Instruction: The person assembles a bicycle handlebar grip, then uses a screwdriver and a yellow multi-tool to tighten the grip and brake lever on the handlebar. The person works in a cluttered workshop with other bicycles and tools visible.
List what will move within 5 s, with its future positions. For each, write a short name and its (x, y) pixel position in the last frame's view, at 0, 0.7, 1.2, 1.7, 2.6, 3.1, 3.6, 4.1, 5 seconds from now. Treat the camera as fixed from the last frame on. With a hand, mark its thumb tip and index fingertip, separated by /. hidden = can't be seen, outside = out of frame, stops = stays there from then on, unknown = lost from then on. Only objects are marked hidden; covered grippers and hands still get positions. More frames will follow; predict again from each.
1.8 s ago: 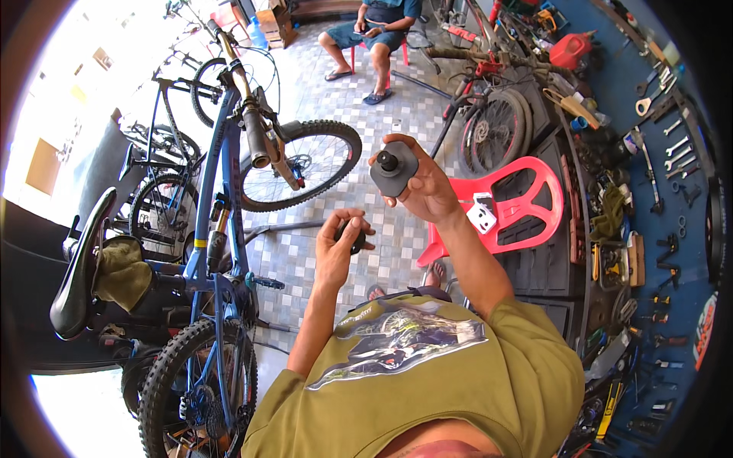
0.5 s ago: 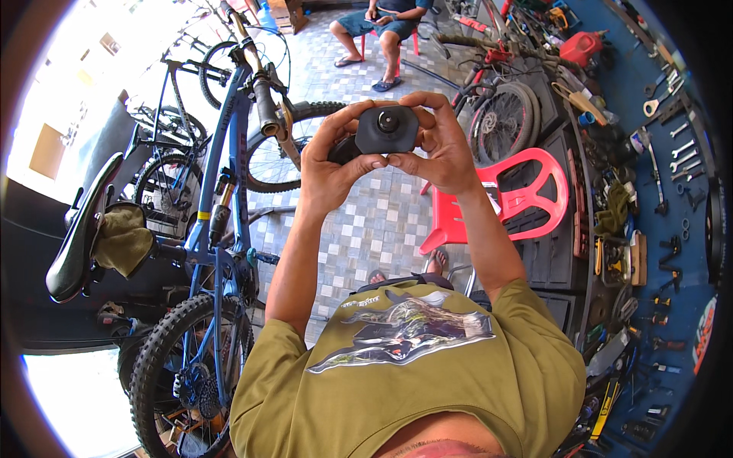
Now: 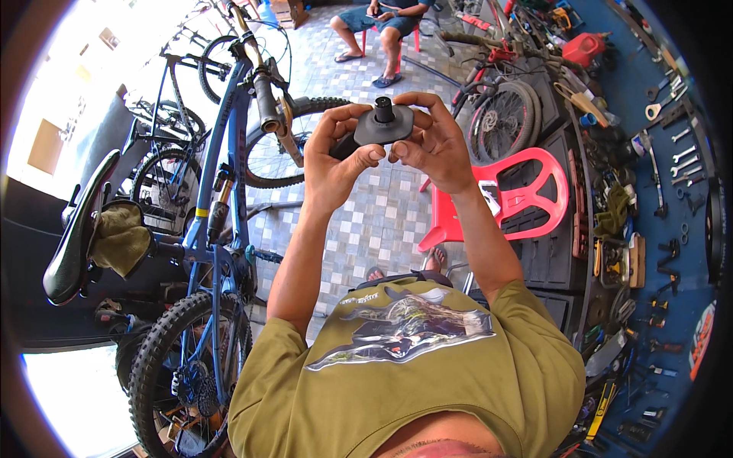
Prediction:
black handlebar end plug: (384, 124) (384, 128) (389, 143) (389, 145) (384, 139) stops
black handlebar end plug: (342, 147) (349, 155) (348, 164) (353, 166) (348, 170) stops
left hand: (390, 149)/(365, 109) (383, 139)/(372, 129) (390, 168)/(371, 122) (370, 143)/(375, 146) (364, 155)/(366, 143) (360, 159)/(361, 145) stops
right hand: (393, 150)/(398, 101) (391, 146)/(397, 116) (400, 154)/(403, 127) (394, 157)/(398, 124) (412, 136)/(398, 131) stops

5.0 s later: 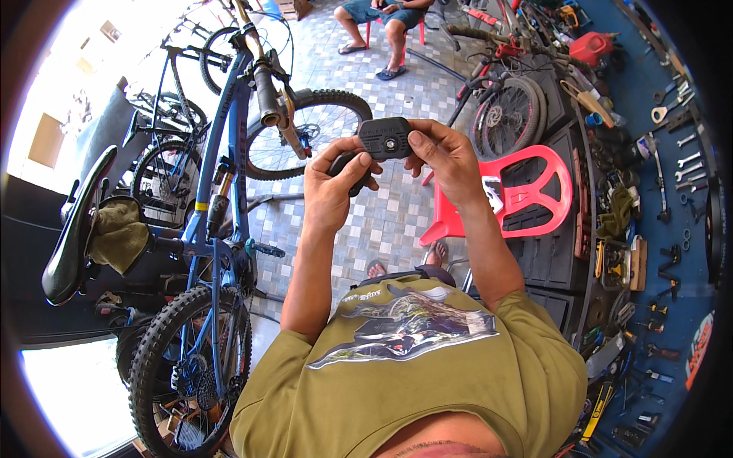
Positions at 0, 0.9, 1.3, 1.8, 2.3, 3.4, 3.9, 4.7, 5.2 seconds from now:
black handlebar end plug: (385, 137) (430, 122) (438, 119) (436, 120) (435, 119) (437, 122) (433, 124) (436, 125) (424, 125)
black handlebar end plug: (348, 171) (353, 142) (360, 137) (356, 139) (357, 140) (308, 173) (305, 177) (301, 180) (317, 176)
left hand: (365, 156)/(365, 143) (336, 146)/(337, 129) (359, 149)/(341, 124) (355, 150)/(332, 130) (360, 148)/(346, 123) (301, 180)/(290, 134) (291, 172)/(294, 145) (287, 174)/(300, 142) (304, 163)/(311, 147)
right hand: (413, 135)/(398, 127) (447, 126)/(439, 114) (455, 126)/(447, 115) (454, 127)/(444, 115) (453, 124)/(444, 116) (456, 126)/(443, 116) (452, 128)/(441, 118) (454, 131)/(443, 121) (442, 131)/(433, 121)

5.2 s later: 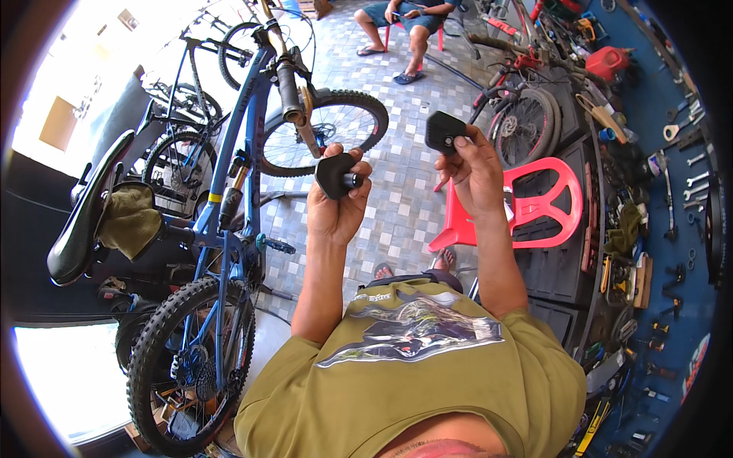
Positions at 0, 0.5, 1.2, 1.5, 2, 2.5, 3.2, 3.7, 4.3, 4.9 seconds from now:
black handlebar end plug: (444, 132) (400, 153) (390, 165) (380, 160) (352, 137) (333, 137) (343, 141) (346, 139) (349, 139) (353, 148)
black handlebar end plug: (337, 175) (351, 190) (369, 207) (373, 205) (362, 179) (374, 176) (397, 183) (394, 179) (399, 178) (395, 192)
left hand: (325, 161)/(333, 146) (328, 161)/(355, 158) (367, 180)/(384, 142) (358, 174)/(392, 154) (325, 152)/(364, 131) (310, 152)/(347, 125) (296, 138)/(349, 126) (300, 130)/(352, 126) (309, 127)/(360, 131) (317, 134)/(363, 134)
right hand: (462, 138)/(453, 129) (416, 174)/(425, 160) (408, 184)/(413, 171) (393, 187)/(398, 177) (364, 224)/(386, 188) (392, 192)/(387, 178) (415, 186)/(414, 173) (408, 185)/(408, 169) (413, 190)/(413, 172) (415, 200)/(413, 191)

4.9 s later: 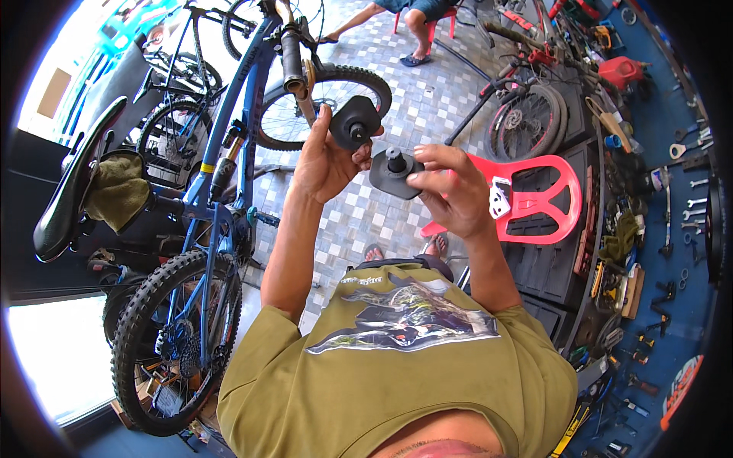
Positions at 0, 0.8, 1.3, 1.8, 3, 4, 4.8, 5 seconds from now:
black handlebar end plug: (355, 124) (366, 133) (360, 135) (362, 140) (425, 154) (416, 146) (254, 128) (250, 99)
black handlebar end plug: (396, 173) (426, 154) (426, 151) (433, 155) (440, 193) (432, 185) (391, 158) (393, 135)
left hand: (317, 106)/(366, 110) (333, 113)/(384, 114) (327, 112)/(384, 120) (327, 110)/(394, 132) (432, 198)/(412, 120) (422, 185)/(404, 113) (269, 116)/(256, 110) (276, 92)/(263, 67)
right hand: (415, 182)/(415, 173) (445, 151)/(438, 140) (447, 146)/(436, 132) (454, 147)/(441, 132) (430, 168)/(419, 137) (422, 159)/(411, 132) (387, 134)/(377, 137) (388, 145)/(383, 110)

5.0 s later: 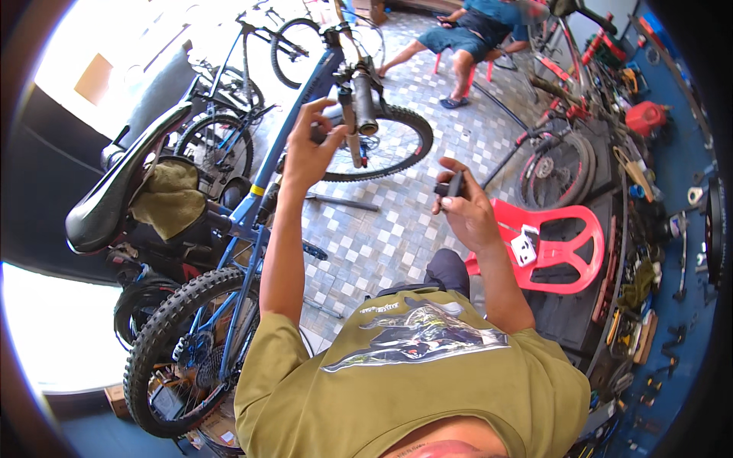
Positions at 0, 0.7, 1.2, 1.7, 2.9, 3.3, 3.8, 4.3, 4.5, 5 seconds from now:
black handlebar end plug: (317, 133) (401, 76) (446, 53) (448, 55) (447, 54) (415, 40) (465, 73) (453, 93) (446, 94) hidden
black handlebar end plug: (451, 188) (497, 91) (495, 56) (490, 53) (484, 52) (486, 53) (484, 65) (474, 84) (467, 86) (452, 73)
blue mountain bike: (260, 192) (271, 177) (296, 138) (299, 131) (301, 128) (303, 124) (300, 140) (280, 178) (275, 187) (298, 153)
left hand: (344, 130)/(334, 103) (455, 78)/(452, 56) (463, 54)/(454, 38) (459, 57)/(454, 37) (456, 57)/(450, 32) (434, 46)/(428, 26) (477, 79)/(474, 52) (467, 93)/(466, 74) (463, 95)/(461, 76) (452, 78)/(443, 59)
right hand: (447, 197)/(443, 162) (505, 93)/(500, 77) (491, 64)/(499, 47) (484, 62)/(493, 43) (477, 65)/(488, 39) (477, 66)/(488, 39) (477, 82)/(487, 48) (473, 126)/(505, 86) (475, 197)/(507, 160) (485, 298)/(502, 278)

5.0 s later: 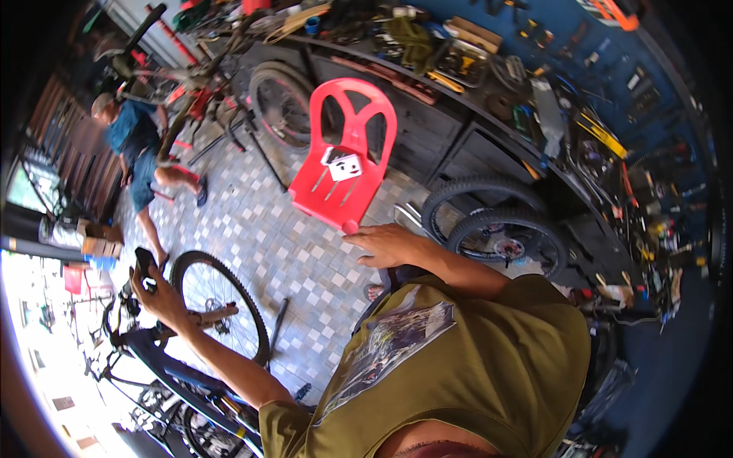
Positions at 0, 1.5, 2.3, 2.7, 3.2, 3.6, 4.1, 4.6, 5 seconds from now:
black handlebar end plug: (144, 261) (129, 266) (128, 265) (132, 262) (138, 259) (140, 248) hidden hidden hidden
blue mountain bike: (212, 395) (161, 326) (181, 309) (229, 387) (224, 403) (207, 387) (190, 290) (219, 282) (217, 282)
blue T-handle hex key: hidden hidden (544, 65) (526, 61) (501, 56) (340, 85) (488, 87) (500, 101) (501, 97)
left hand: (147, 265)/(133, 265) (139, 275)/(125, 271) (142, 267)/(126, 258) (151, 267)/(136, 258) (148, 260)/(131, 262) (149, 248)/(134, 251) (144, 248)/(133, 255) (155, 230)/(145, 237) (152, 223)/(142, 230)
right hand: (363, 260)/(346, 235) (465, 99)/(474, 91) (532, 63)/(549, 63) (565, 60)/(570, 56) (506, 53)/(501, 49) (357, 90)/(346, 82) (489, 95)/(495, 86) (500, 110)/(507, 104) (457, 123)/(459, 115)

